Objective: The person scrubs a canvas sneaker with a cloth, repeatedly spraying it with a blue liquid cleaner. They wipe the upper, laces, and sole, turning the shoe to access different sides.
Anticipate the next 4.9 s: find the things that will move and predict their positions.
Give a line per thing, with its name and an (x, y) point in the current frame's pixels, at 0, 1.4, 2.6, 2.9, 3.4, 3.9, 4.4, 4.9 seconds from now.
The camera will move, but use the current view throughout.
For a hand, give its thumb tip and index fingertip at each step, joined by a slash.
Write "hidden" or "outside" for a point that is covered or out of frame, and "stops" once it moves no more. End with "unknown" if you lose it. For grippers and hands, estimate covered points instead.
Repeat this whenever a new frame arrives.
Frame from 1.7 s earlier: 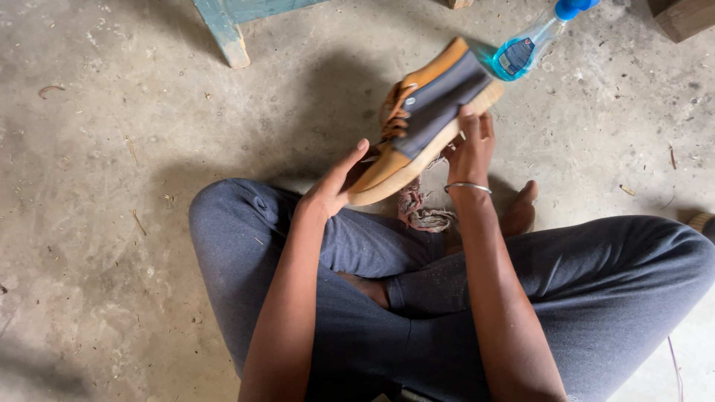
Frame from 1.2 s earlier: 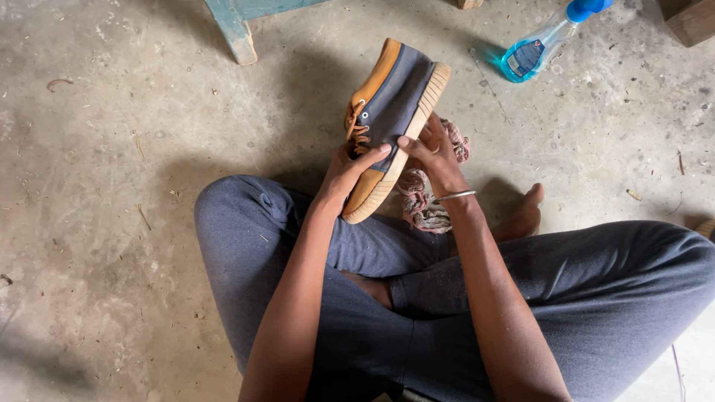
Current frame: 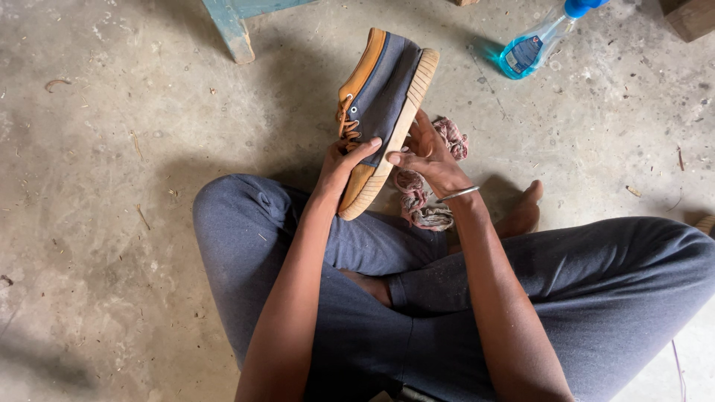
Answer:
navy and tan sneaker: (383, 112) (366, 111) (369, 114) (376, 117) (374, 114) (343, 109) (356, 113) (381, 118)
blue cleaner spray bottle: (540, 41) (442, 156) (427, 153) (431, 149) (502, 130) (551, 104) stops
pinkish patterned rag: (427, 188) (427, 188) (427, 188) (427, 188) (427, 188) (427, 188) (415, 190) (435, 199)
left hand: (375, 141)/(378, 143) (367, 133)/(366, 137) (365, 134)/(368, 138) (370, 137)/(372, 142) (368, 136)/(371, 140) (339, 120)/(361, 131) (358, 124)/(367, 134) (374, 136)/(379, 143)
right hand: (392, 159)/(405, 105) (427, 149)/(436, 134) (401, 146)/(416, 136) (408, 140)/(424, 128) (494, 92)/(499, 91) (523, 109)/(569, 104) (410, 165)/(419, 157) (410, 138)/(413, 131)

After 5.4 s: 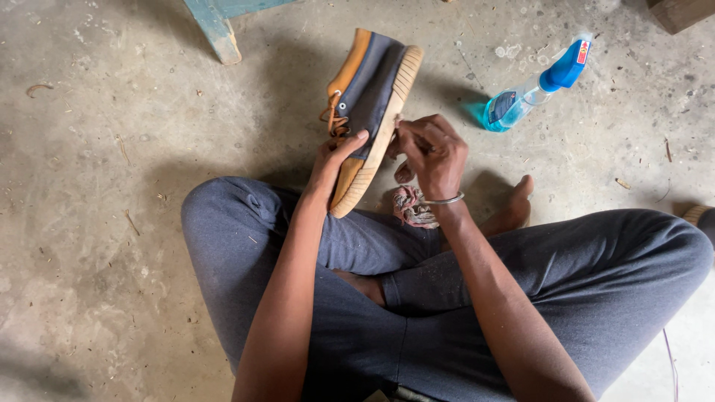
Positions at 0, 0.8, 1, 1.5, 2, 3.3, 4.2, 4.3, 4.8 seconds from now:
pinkish patterned rag: (409, 192) (400, 195) (406, 190) (400, 193) (408, 196) (408, 198) (402, 196) (401, 196) (395, 203)
right hand: (402, 128)/(403, 125) (393, 141)/(391, 128) (408, 119)/(412, 108) (387, 149)/(384, 138) (412, 131)/(401, 106) (409, 133)/(399, 98) (415, 124)/(416, 91) (416, 124)/(415, 91) (388, 156)/(373, 138)

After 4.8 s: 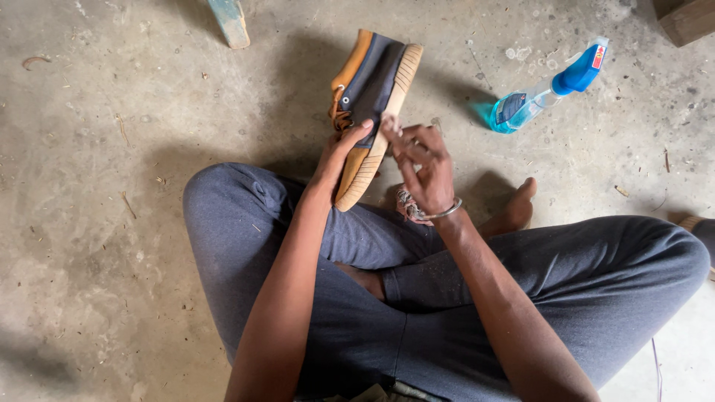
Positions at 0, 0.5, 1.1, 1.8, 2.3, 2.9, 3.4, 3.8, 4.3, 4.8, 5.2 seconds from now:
navy and tan sneaker: (373, 109) (367, 107) (353, 107) (366, 108) (359, 108) (355, 108) (362, 109) (361, 112) (365, 111) (353, 108) (372, 115)
pinkish patterned rag: (408, 199) (408, 189) (402, 195) (405, 200) (383, 145) (395, 148) (403, 200) (401, 201) (381, 148) (377, 131) (406, 206)
left hand: (367, 124)/(377, 139) (364, 121)/(373, 131) (351, 115)/(367, 126) (363, 124)/(370, 131) (360, 124)/(369, 133) (355, 120)/(367, 133) (359, 122)/(370, 131) (358, 125)/(366, 133) (359, 127)/(367, 138) (353, 121)/(360, 130) (369, 132)/(372, 137)
right hand: (397, 152)/(383, 133) (398, 139)/(390, 116) (383, 150)/(378, 115) (396, 149)/(384, 116) (385, 167)/(371, 140) (384, 165)/(370, 140) (383, 162)/(374, 142) (388, 169)/(367, 149) (387, 170)/(363, 149) (387, 162)/(367, 136) (403, 143)/(397, 98)

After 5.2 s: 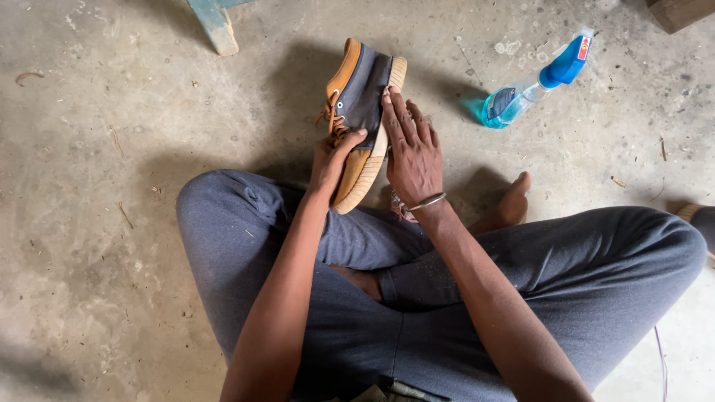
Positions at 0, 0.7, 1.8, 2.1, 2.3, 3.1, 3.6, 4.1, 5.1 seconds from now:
navy and tan sneaker: (363, 115) (366, 109) (365, 113) (369, 115) (373, 118) (389, 122) (385, 120) (386, 124) (381, 124)
pinkish patterned rag: (400, 205) (402, 189) (403, 195) (402, 197) (405, 195) (412, 192) stops
left hand: (360, 132)/(364, 138) (357, 131)/(365, 137) (364, 135)/(367, 132) (367, 137)/(371, 131) (370, 142)/(373, 137) (380, 153)/(380, 153) (373, 150)/(372, 152) (380, 153)/(380, 151) (375, 146)/(365, 142)
right hand: (395, 142)/(386, 97) (397, 145)/(399, 117) (400, 135)/(393, 108) (404, 130)/(398, 91) (402, 124)/(406, 96) (420, 116)/(405, 129) (422, 118)/(403, 126) (419, 111)/(401, 127) (422, 110)/(405, 134)

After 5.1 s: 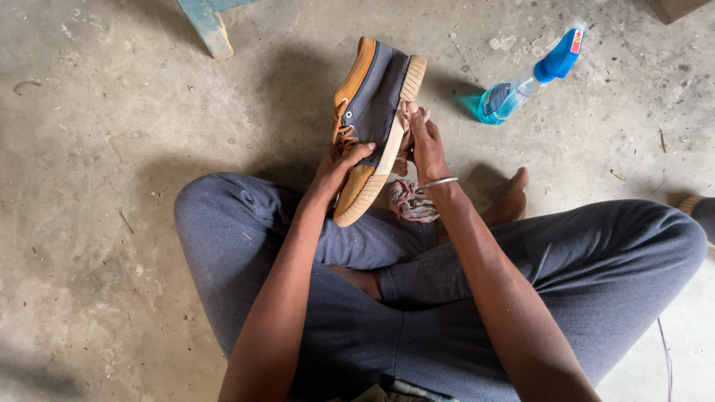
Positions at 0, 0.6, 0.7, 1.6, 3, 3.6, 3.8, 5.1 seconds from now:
navy and tan sneaker: (374, 123) (363, 122) (360, 122) (361, 116) (341, 111) (361, 116) (375, 120) (346, 110)
pinkish patterned rag: (407, 190) (401, 193) (401, 195) (394, 181) (390, 176) (394, 189) (400, 196) (391, 182)
left hand: (368, 145)/(360, 141) (357, 143)/(361, 142) (355, 142)/(358, 142) (350, 134)/(363, 136) (343, 127)/(345, 129) (357, 141)/(355, 141) (368, 150)/(359, 155) (346, 132)/(342, 128)
right hand: (415, 108)/(399, 132) (380, 137)/(376, 131) (375, 144)/(372, 132) (389, 122)/(384, 125) (372, 144)/(375, 131) (372, 147)/(375, 157) (396, 128)/(386, 146) (367, 157)/(379, 133)

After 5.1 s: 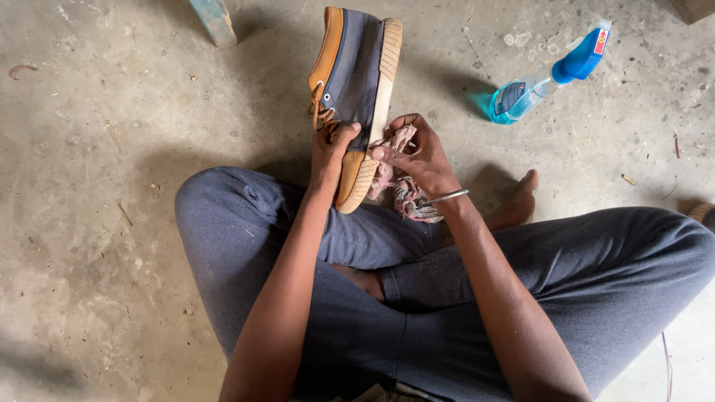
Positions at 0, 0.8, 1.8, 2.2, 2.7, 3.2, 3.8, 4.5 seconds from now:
navy and tan sneaker: (355, 103) (371, 115) (358, 103) (354, 103) (350, 104) (355, 103) (364, 105) (376, 114)
left hand: (355, 125)/(350, 121) (365, 138)/(363, 129) (357, 125)/(356, 130) (354, 123)/(353, 130) (353, 121)/(351, 127) (357, 124)/(353, 130) (363, 127)/(358, 132) (368, 136)/(359, 143)
right hand: (376, 152)/(389, 128) (396, 121)/(385, 134) (405, 125)/(401, 111) (406, 131)/(403, 119) (384, 154)/(382, 134) (391, 148)/(391, 140) (381, 161)/(388, 142) (386, 172)/(383, 165)

